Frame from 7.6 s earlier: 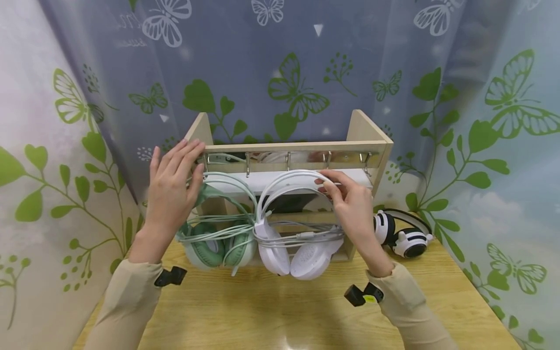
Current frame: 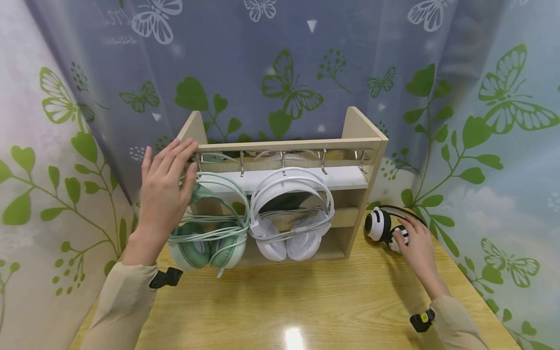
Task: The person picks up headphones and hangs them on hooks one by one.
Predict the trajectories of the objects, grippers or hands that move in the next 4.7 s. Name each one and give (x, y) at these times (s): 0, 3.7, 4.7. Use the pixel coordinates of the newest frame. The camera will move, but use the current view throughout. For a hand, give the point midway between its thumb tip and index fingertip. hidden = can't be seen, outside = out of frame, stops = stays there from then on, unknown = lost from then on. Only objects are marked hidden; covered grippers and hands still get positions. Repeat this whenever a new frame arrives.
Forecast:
black and white headphones: (394, 228) (392, 236) (392, 242)
right hand: (391, 223) (390, 236) (389, 243)

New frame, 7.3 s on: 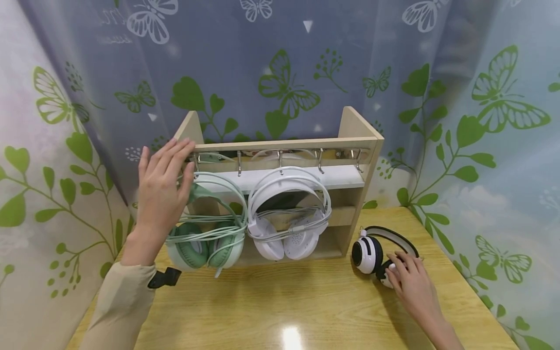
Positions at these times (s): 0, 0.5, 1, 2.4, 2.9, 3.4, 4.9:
black and white headphones: (384, 255) (383, 258) (383, 260) (384, 262) (384, 262) (384, 263) (383, 267)
right hand: (382, 260) (381, 262) (380, 264) (402, 228) (405, 239) (404, 246) (401, 237)

